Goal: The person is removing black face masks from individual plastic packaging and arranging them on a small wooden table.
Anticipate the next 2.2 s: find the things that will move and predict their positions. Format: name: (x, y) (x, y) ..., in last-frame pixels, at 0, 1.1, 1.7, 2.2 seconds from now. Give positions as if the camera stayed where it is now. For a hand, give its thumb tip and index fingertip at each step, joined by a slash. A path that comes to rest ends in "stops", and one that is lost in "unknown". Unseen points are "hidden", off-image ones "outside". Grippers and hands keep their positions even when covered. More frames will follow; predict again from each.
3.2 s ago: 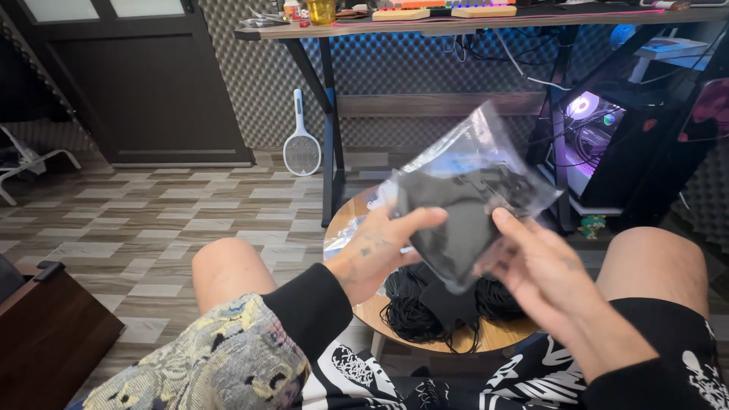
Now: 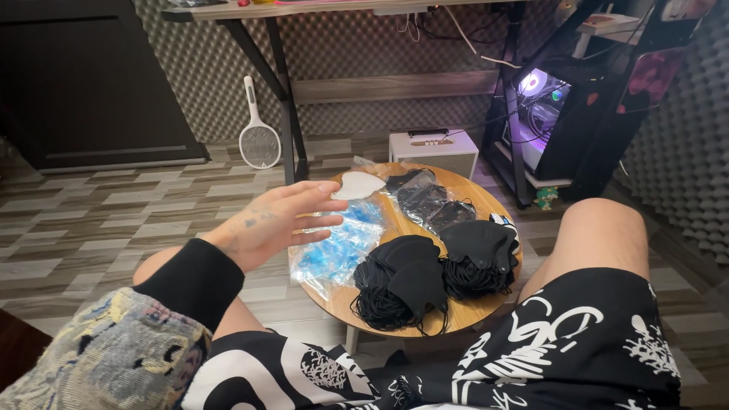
black face mask: (417, 285) (411, 287) (401, 280) (355, 270)
left hand: (334, 185)/(338, 188) (355, 201)/(360, 201) (363, 228)/(352, 218) (388, 237)/(385, 238)
right hand: (690, 192)/(682, 185) (430, 289)/(427, 261) (432, 253)/(430, 250) (399, 232)/(396, 230)

